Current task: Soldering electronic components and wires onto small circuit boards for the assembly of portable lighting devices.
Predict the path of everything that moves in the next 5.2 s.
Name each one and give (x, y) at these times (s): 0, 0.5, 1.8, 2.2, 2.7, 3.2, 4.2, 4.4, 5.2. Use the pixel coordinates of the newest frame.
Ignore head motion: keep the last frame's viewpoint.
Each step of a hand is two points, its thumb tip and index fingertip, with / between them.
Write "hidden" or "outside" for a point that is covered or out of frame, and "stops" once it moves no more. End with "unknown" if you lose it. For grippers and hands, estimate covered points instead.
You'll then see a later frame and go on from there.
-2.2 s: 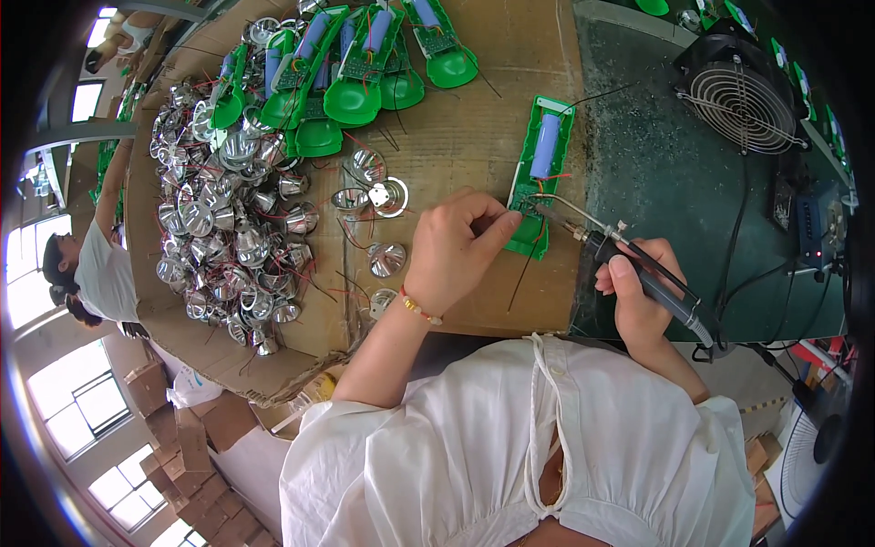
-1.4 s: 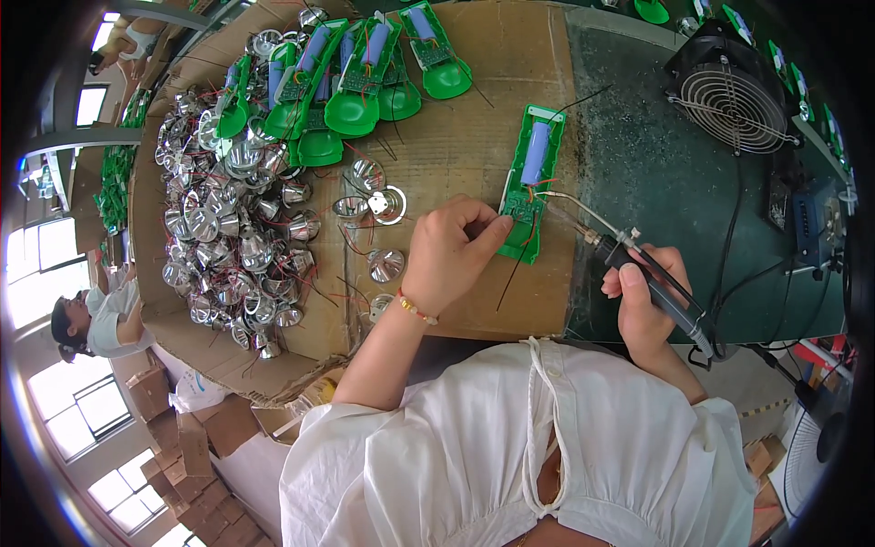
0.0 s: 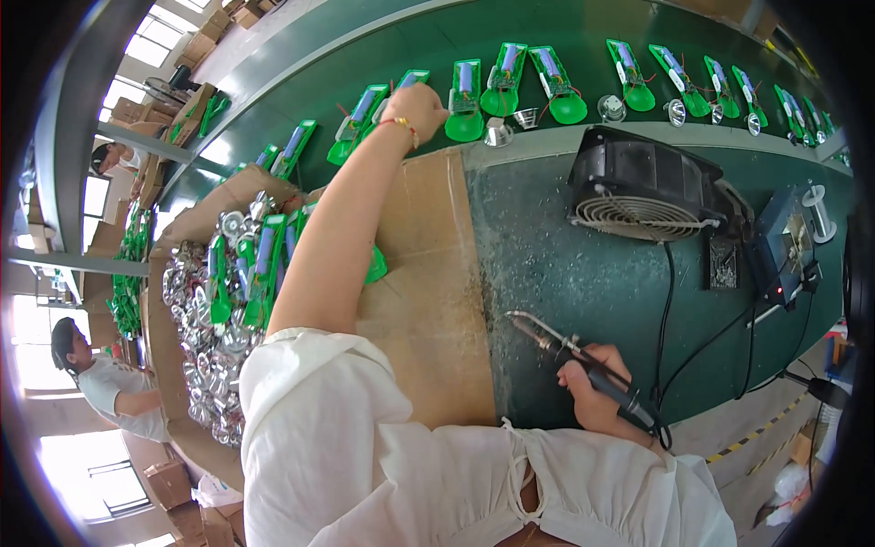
soldering iron with solder feeder: (599, 375) (597, 375) (606, 363) (545, 403) (542, 400) (543, 399) (559, 388) (581, 382) (600, 374)
green lamp housing with battery: (407, 86) (398, 110) (446, 322) (446, 322) (446, 322) (446, 322) (446, 322) (441, 322) (522, 112)
green lamp housing with battery: (293, 148) (293, 148) hidden hidden hidden hidden hidden hidden (421, 86)
green lamp housing with battery: (357, 123) (357, 123) hidden hidden hidden hidden hidden hidden (456, 90)
silver reflector cup with wires: hidden hidden (349, 398) hidden hidden hidden hidden hidden (502, 151)
left hand: (446, 114)/(434, 117) (437, 134)/(436, 137) (349, 380)/(349, 378) (429, 362)/(425, 362) (431, 353)/(428, 356) (431, 353)/(428, 355) (430, 356)/(428, 356) (430, 356)/(427, 355) (442, 107)/(430, 92)
right hand: (566, 363)/(578, 356) (566, 355)/(575, 352) (588, 351)/(592, 344) (524, 394)/(534, 387) (516, 388)/(525, 379) (520, 389)/(531, 379) (537, 376)/(544, 365) (562, 369)/(568, 360) (569, 364)/(581, 356)

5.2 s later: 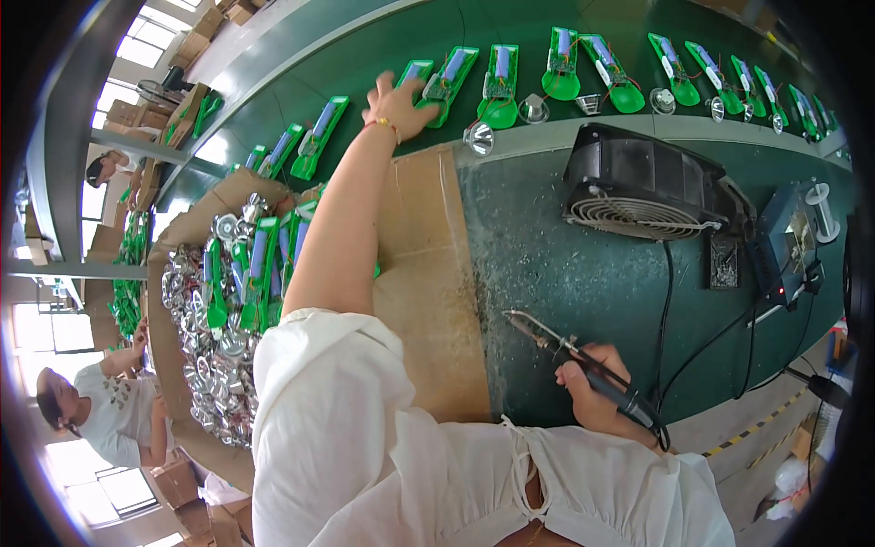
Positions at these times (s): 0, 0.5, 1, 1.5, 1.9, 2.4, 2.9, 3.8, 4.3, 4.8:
soldering iron with solder feeder: (597, 373) (599, 354) (620, 353) (596, 398) (517, 417) (509, 416) (497, 426) (514, 418) (514, 415) (503, 405)
green lamp housing with battery: (412, 81) (401, 223) (421, 345) stops
green lamp housing with battery: (447, 83) (450, 236) (465, 334) stops
silver reflector cup with wires: (360, 439) (360, 439) (349, 435) (405, 410) (395, 391) hidden hidden hidden hidden hidden
left hand: (434, 101)/(422, 86) (417, 259)/(409, 248) (364, 427)/(344, 434) (394, 392)/(394, 384) (406, 380)/(404, 381) (412, 385)/(409, 385) (411, 386)/(408, 386) (411, 384)/(409, 385) (400, 383)/(397, 380) (418, 379)/(416, 378)
right hand: (566, 364)/(578, 355) (580, 345)/(585, 341) (612, 342)/(611, 333) (583, 394)/(588, 380) (495, 411)/(504, 402) (487, 409)/(500, 398) (475, 422)/(486, 413) (497, 410)/(506, 401) (495, 409)/(506, 398) (483, 397)/(492, 389)

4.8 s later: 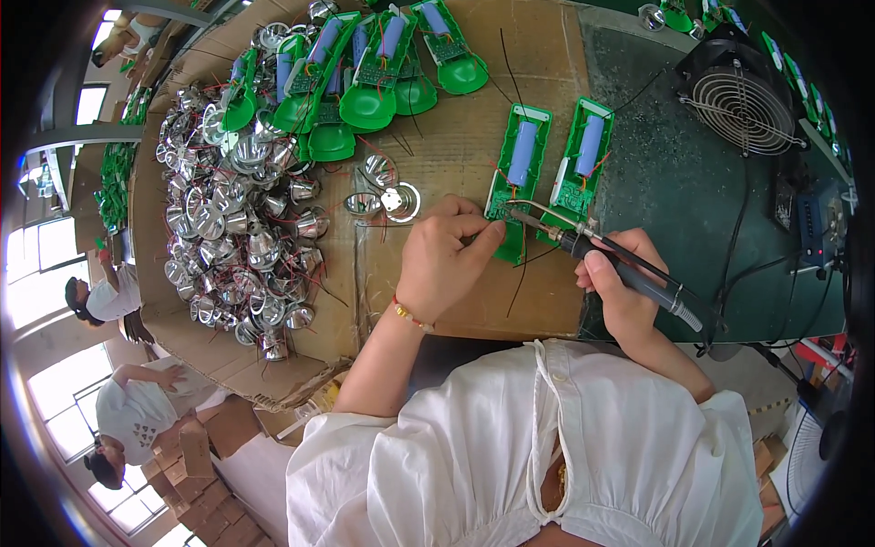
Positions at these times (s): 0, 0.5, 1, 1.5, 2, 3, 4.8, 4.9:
soldering iron with solder feeder: (612, 265) (621, 266) (658, 265) (713, 255) (716, 260) (659, 283) (660, 275) (659, 274)
green lamp housing with battery: (517, 179) (517, 179) (514, 182) (562, 16) outside stops
silver reflector cup with wires: hidden hidden (453, 244) (552, 91) (598, 17) stops
silver reflector cup with wires: (399, 202) (399, 202) (399, 202) (399, 202) (399, 202) hidden (520, 266) (519, 266)
left hand: (499, 228)/(491, 229) (498, 227)/(491, 232) (484, 222)/(476, 221) (534, 44)/(527, 48) (470, 142)/(418, 133) (552, 217)/(543, 214) (546, 208)/(534, 212) (546, 209)/(535, 212)
right hand: (591, 251)/(599, 245) (608, 256)/(612, 247) (648, 255)/(654, 245) (711, 248)/(710, 239) (712, 250)/(710, 243) (640, 270)/(647, 261) (642, 259)/(648, 254) (641, 259)/(646, 253)

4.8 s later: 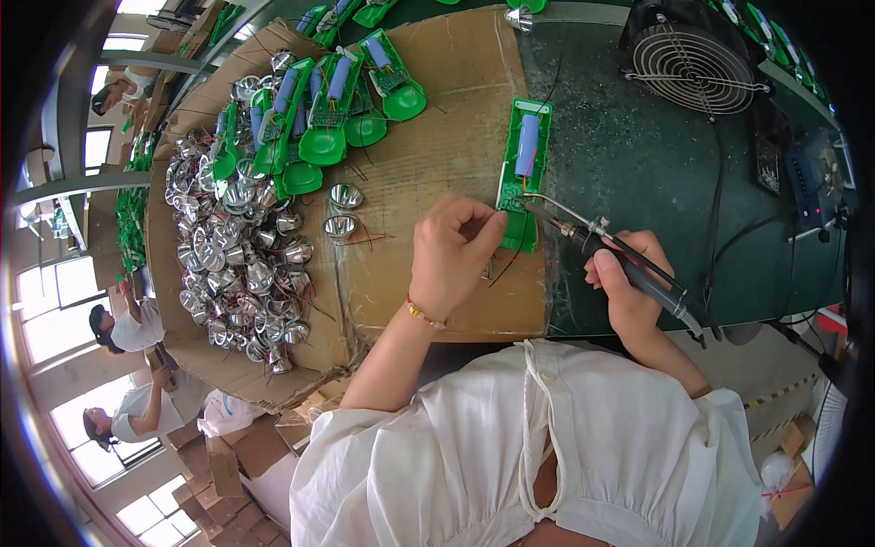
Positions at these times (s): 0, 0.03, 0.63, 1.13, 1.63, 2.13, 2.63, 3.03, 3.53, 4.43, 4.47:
soldering iron with solder feeder: (623, 264) (622, 263) (636, 264) (647, 269) (629, 274) (623, 278) (641, 272) (673, 255) (660, 261) (677, 237) (675, 239)
green lamp housing with battery: (522, 172) (522, 172) (522, 172) (522, 172) (522, 172) (522, 172) (522, 175) (539, 160) outside stops
green lamp housing with battery: outside outside outside outside outside outside outside outside (451, 35) (501, 204) (503, 221)
silver reflector cup with wires: (485, 271) (485, 271) (484, 268) hidden hidden hidden hidden (498, 252) outside stops
left hand: (497, 213)/(489, 218) (498, 214)/(490, 218) (497, 215)/(489, 222) (515, 251)/(515, 227) (501, 221)/(493, 221) (499, 218)/(492, 218) (499, 217)/(490, 218) (499, 198)/(495, 201) outside (449, 245)/(440, 246) (434, 246)/(425, 244)
right hand: (600, 250)/(608, 243) (598, 249)/(607, 243) (612, 245)/(618, 239) (626, 254)/(630, 246) (610, 258)/(617, 251) (600, 266)/(610, 260) (622, 259)/(631, 250) (656, 244)/(665, 239) (637, 251)/(650, 245) (663, 220)/(663, 216) (662, 218)/(663, 214)

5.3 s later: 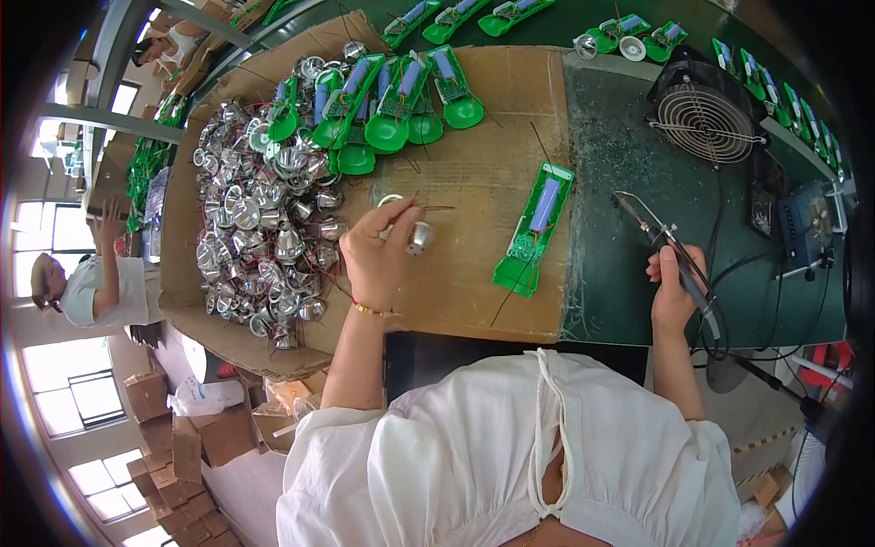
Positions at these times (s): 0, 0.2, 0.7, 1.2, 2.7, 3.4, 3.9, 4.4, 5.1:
soldering iron with solder feeder: (680, 267) (680, 269) (621, 321) (620, 322) (615, 321) (621, 315) (615, 310) (618, 307) (680, 275)
silver reflector cup with wires: (418, 235) (462, 274) hidden hidden hidden hidden hidden hidden (505, 307)
left hand: (412, 211)/(412, 205) (460, 234)/(463, 232) (499, 257)/(491, 262) (502, 275)/(497, 271) (509, 275)/(499, 280) (509, 275)/(499, 280) (506, 262)/(497, 267) stops
right hand: (667, 245)/(668, 242) (669, 248)/(670, 245) (595, 316)/(608, 306) (602, 316)/(610, 307) (595, 313)/(606, 305) (606, 306)/(612, 300) (597, 303)/(605, 295) (602, 295)/(608, 291) (669, 265)/(676, 261)

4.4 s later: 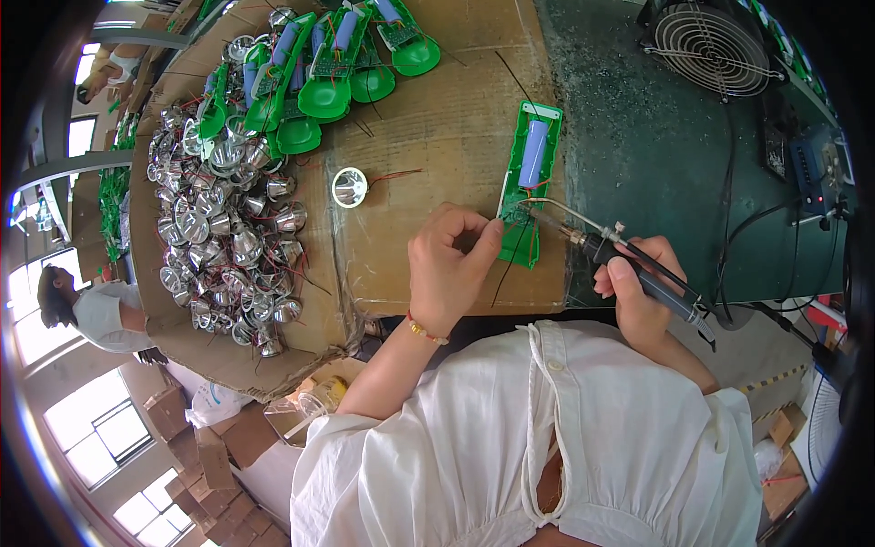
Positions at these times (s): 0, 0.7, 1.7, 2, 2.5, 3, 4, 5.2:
soldering iron with solder feeder: (632, 268) (698, 226) (685, 227) (693, 208) (684, 245) (638, 261) (635, 244) (637, 252)
green lamp housing with battery: (528, 183) (525, 170) outside outside outside hidden hidden hidden
green lamp housing with battery: hidden outside outside (519, 141) (516, 157) stops
silver reflector cup with wires: hidden (499, 279) outside outside outside hidden hidden hidden
silver reflector cup with wires: (349, 186) (349, 186) (349, 186) (349, 186) hidden hidden hidden (477, 228)
left hand: (495, 224)/(485, 230) (492, 223)/(480, 229) outside/(475, 8) (480, 191)/(470, 200) (427, 191)/(422, 188) (496, 204)/(490, 211) (494, 197)/(486, 205) (503, 204)/(496, 209)
right hand: (612, 255)/(619, 249) (685, 214)/(693, 208) (661, 208)/(672, 207) (683, 195)/(685, 192) (664, 229)/(670, 220) (615, 251)/(623, 240) (613, 228)/(620, 221) (615, 240)/(623, 234)

